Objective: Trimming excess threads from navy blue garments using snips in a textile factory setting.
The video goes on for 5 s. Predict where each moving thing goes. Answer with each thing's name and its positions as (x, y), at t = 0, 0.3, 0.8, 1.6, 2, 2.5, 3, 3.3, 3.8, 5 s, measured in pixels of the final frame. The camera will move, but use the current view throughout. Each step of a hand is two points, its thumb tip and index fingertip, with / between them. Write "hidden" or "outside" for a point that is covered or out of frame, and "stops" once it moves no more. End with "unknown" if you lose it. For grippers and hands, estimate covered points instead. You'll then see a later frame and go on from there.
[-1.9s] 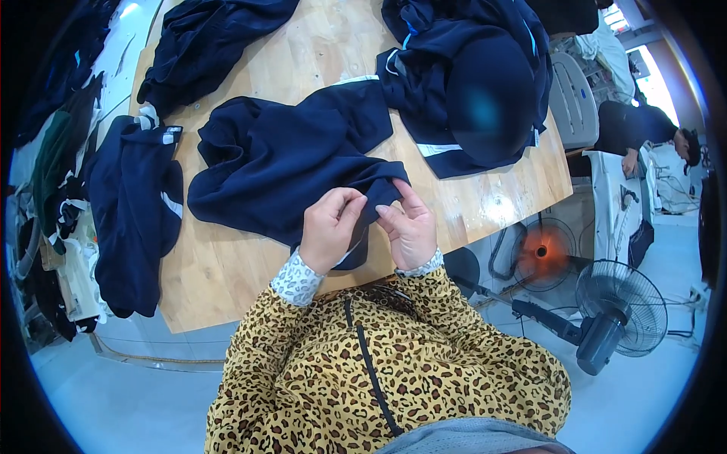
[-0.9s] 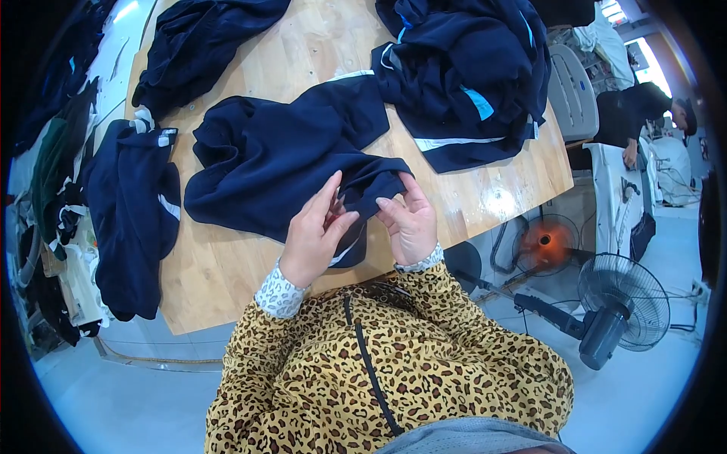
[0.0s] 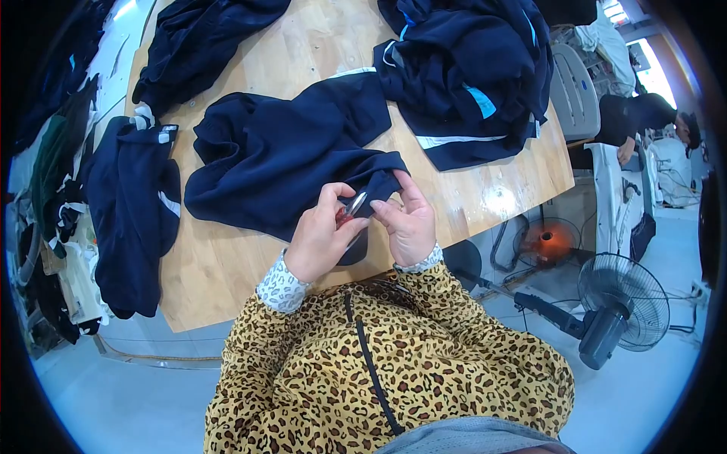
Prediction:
red-handled thread snips: (351, 209) (346, 204) (361, 205) (370, 201) (371, 201) (366, 203) (336, 202) (329, 200) (353, 196) (337, 197)
left hand: (364, 221)/(348, 195) (362, 219)/(343, 190) (368, 219)/(359, 194) (371, 213)/(366, 196) (372, 211)/(368, 193) (370, 212)/(362, 189) (362, 211)/(352, 178) (356, 211)/(348, 182) (364, 198)/(357, 166) (362, 206)/(344, 166)
right hand: (377, 202)/(394, 167) (377, 202)/(388, 169) (393, 192)/(390, 187) (394, 192)/(392, 188) (394, 192)/(393, 187) (402, 185)/(396, 185) (405, 186)/(401, 168) (405, 190)/(402, 174) (379, 205)/(379, 183) (380, 200)/(383, 179)

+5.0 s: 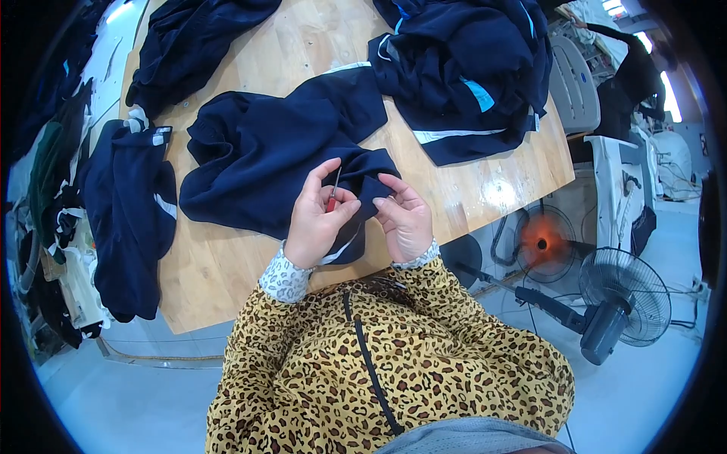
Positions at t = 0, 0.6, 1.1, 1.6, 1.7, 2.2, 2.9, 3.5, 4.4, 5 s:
red-handled thread snips: (333, 195) (349, 205) (314, 193) (350, 207) (351, 206) (342, 202) (329, 196) (341, 196) (336, 193) (336, 205)
left hand: (358, 204)/(339, 164) (361, 199)/(350, 163) (347, 197)/(329, 160) (355, 216)/(346, 193) (356, 215)/(348, 193) (353, 208)/(341, 183) (359, 207)/(349, 171) (361, 193)/(353, 171) (359, 193)/(350, 164) (360, 214)/(350, 174)
right hand: (377, 198)/(380, 176) (374, 199)/(379, 170) (375, 199)/(379, 172) (375, 197)/(381, 169) (375, 198)/(381, 170) (375, 199)/(382, 169) (397, 189)/(402, 160) (381, 197)/(401, 159) (370, 209)/(382, 170) (376, 197)/(386, 168)

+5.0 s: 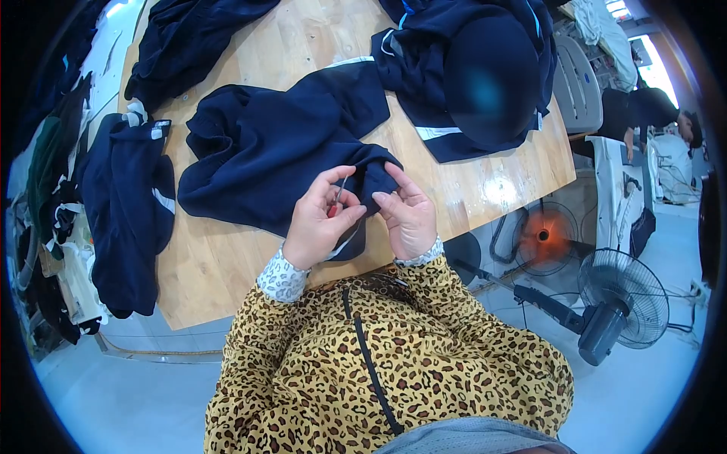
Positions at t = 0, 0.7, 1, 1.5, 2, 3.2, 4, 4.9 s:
red-handled thread snips: (336, 201) (325, 189) (322, 192) (326, 196) (360, 212) (328, 195) (331, 201) (336, 203)
left hand: (361, 210)/(350, 170) (350, 196)/(344, 169) (353, 196)/(344, 167) (356, 204)/(346, 170) (365, 214)/(364, 189) (345, 194)/(352, 195) (356, 217)/(355, 205) (365, 211)/(361, 204)
right hand: (377, 193)/(387, 164) (381, 192)/(389, 165) (380, 192)/(391, 165) (393, 186)/(406, 161) (385, 192)/(397, 166) (382, 169)/(371, 184) (376, 171)/(369, 187) (372, 176)/(361, 188)

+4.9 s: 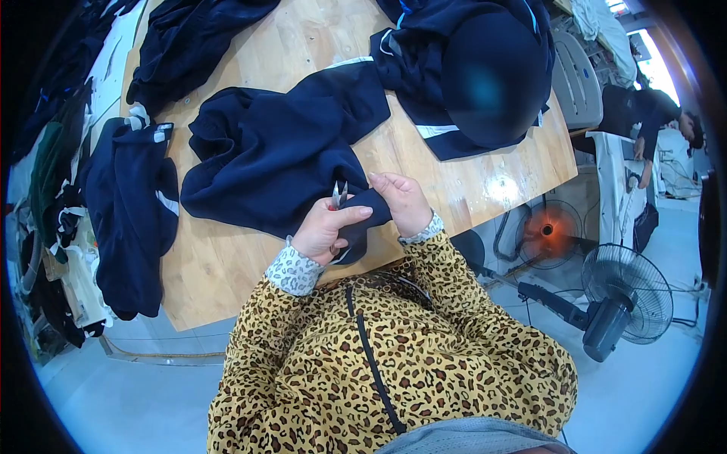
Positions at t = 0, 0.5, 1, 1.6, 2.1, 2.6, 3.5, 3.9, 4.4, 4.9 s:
red-handled thread snips: (338, 202) (333, 204) (332, 204) (331, 232) (347, 233) (340, 224) (327, 207) (337, 211) (328, 204) (337, 208)
left hand: (367, 210)/(364, 203) (363, 216)/(361, 208) (361, 216)/(357, 208) (352, 217)/(359, 206) (358, 224)/(362, 211) (359, 193)/(358, 192) (354, 199)/(352, 194) (364, 198)/(362, 189) (360, 189)/(358, 188) (363, 197)/(362, 190)
right hand: (374, 174)/(364, 187) (374, 174)/(366, 186) (378, 174)/(370, 187) (388, 185)/(384, 176) (388, 187)/(388, 159) (375, 202)/(381, 163) (384, 196)/(391, 158) (382, 200)/(392, 157) (380, 200)/(392, 157) (380, 199)/(381, 168)

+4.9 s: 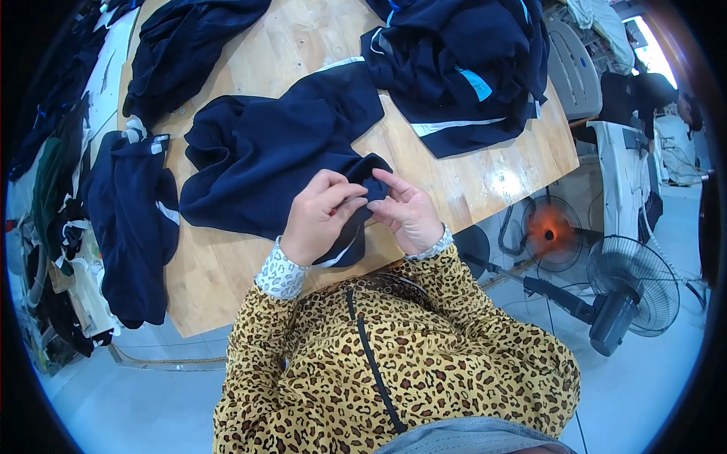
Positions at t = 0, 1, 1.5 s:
red-handled thread snips: (333, 212) (339, 234) (321, 220)
left hand: (358, 200)/(356, 193) (337, 226)/(358, 204) (346, 201)/(346, 191)
right hand: (376, 201)/(376, 169) (376, 200)/(370, 169) (379, 192)/(388, 159)

